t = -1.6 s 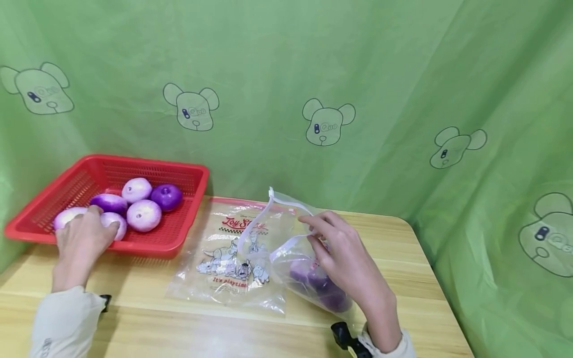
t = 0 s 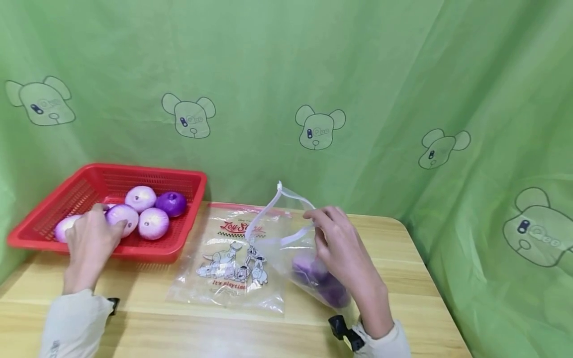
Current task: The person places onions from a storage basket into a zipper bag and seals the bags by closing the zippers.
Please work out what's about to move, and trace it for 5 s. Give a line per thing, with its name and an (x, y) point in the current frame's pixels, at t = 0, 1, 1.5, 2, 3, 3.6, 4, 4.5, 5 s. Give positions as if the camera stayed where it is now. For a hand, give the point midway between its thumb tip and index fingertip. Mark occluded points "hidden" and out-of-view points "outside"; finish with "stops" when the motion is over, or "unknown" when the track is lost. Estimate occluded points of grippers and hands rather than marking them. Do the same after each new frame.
pale purple onion: (121, 220) (157, 205) (173, 203) (188, 206) (236, 210) (256, 226) (261, 233) (275, 243) (277, 242)
left hand: (133, 216) (170, 202) (184, 201) (199, 204) (244, 209) (268, 226) (274, 231) (273, 237) (276, 248)

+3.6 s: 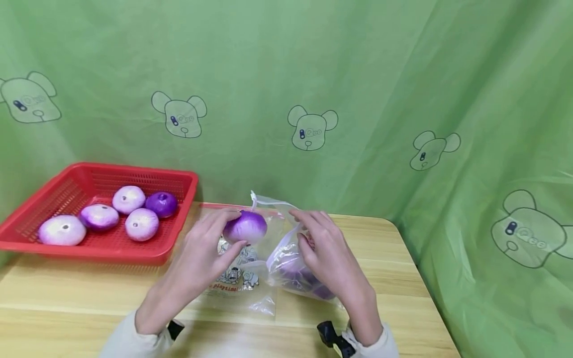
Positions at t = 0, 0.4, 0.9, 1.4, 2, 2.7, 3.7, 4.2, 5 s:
pale purple onion: (245, 228) (251, 235) (266, 246) (268, 245) (277, 233) (274, 239) (277, 237) (273, 243) (275, 249)
left hand: (259, 228) (265, 233) (264, 239) (267, 250) (272, 248) (266, 243) (230, 221) (203, 215) (164, 208)
right hand: (309, 223) (305, 223) (308, 221) (311, 215) (323, 210) (321, 214) (321, 213) (317, 217) (315, 224)

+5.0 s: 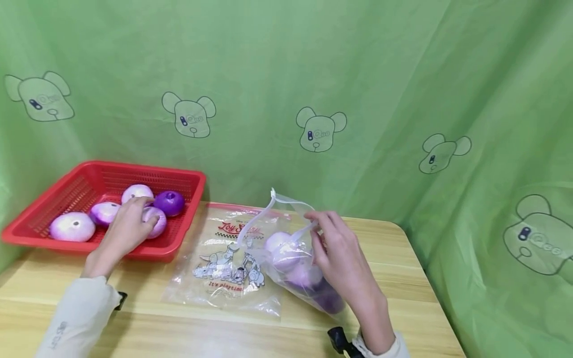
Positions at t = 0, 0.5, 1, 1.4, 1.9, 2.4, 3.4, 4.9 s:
round pale purple onion: (151, 222) (152, 221) (151, 224) (151, 224) (151, 222) (153, 217) (166, 203) (207, 208)
left hand: (173, 207) (171, 215) (170, 220) (171, 218) (170, 215) (172, 212) (182, 201) (226, 208)

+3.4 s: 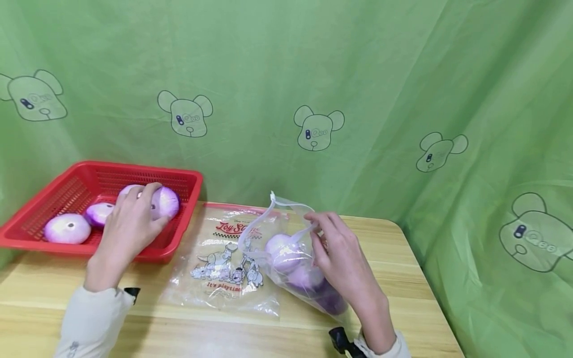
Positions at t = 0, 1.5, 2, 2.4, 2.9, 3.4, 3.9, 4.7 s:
pale purple onion: (283, 252) (281, 253) (277, 257) (273, 262) (273, 269) (273, 265) hidden hidden
round pale purple onion: (163, 204) (206, 209) (233, 222) (247, 236) (256, 241) (253, 248) (255, 240) (292, 229)
left hand: (180, 201) (225, 209) (249, 224) (266, 237) (273, 242) (256, 242) (247, 240) (271, 213)
right hand: (322, 226) (320, 227) (318, 230) (312, 232) (310, 234) (311, 234) (317, 228) (361, 226)

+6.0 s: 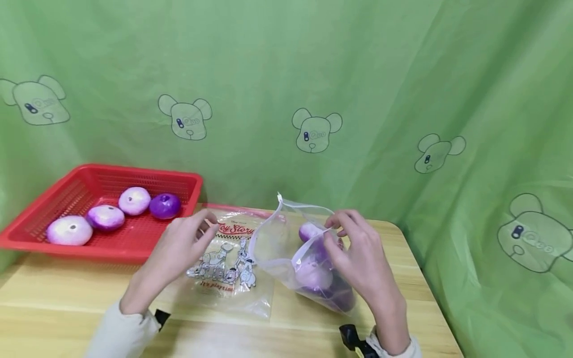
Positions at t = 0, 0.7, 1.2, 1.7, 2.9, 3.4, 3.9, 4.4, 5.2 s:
oval pale purple onion: (70, 231) (70, 231) (71, 231) (73, 231) (75, 231) (79, 206) (112, 198) (148, 197) (212, 202)
left hand: (234, 225) (151, 214) (112, 209) (100, 212) (96, 229) (105, 196) (138, 191) (174, 189) (232, 194)
right hand: (341, 232) (334, 232) stops

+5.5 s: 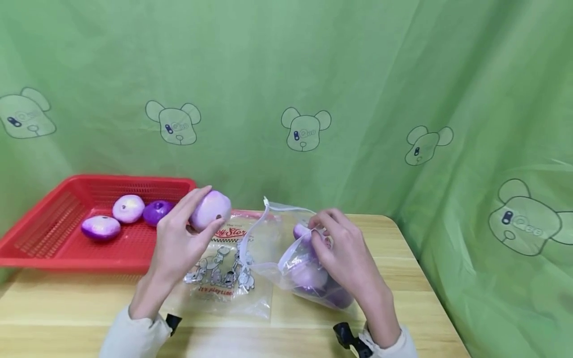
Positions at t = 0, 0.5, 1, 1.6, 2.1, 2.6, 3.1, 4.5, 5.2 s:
translucent zipper bag with white slider: (295, 255) (295, 255) (295, 257) (295, 258) (296, 259) (295, 261) (296, 268) (311, 252) (292, 242)
round pale purple onion: (304, 233) (302, 233) (301, 235) (300, 235) (300, 236) (298, 240) (295, 248) hidden hidden
oval pale purple onion: (210, 211) (227, 221) (252, 236) (267, 246) (282, 255) (280, 261) (280, 276) (276, 261) (264, 266)
left hand: (233, 203) (248, 215) (274, 231) (286, 243) (276, 239) (267, 229) (285, 245) (261, 223) (268, 217)
right hand: (326, 230) (325, 231) (323, 232) (324, 232) (327, 232) (338, 234) (339, 238) (391, 243) (315, 211)

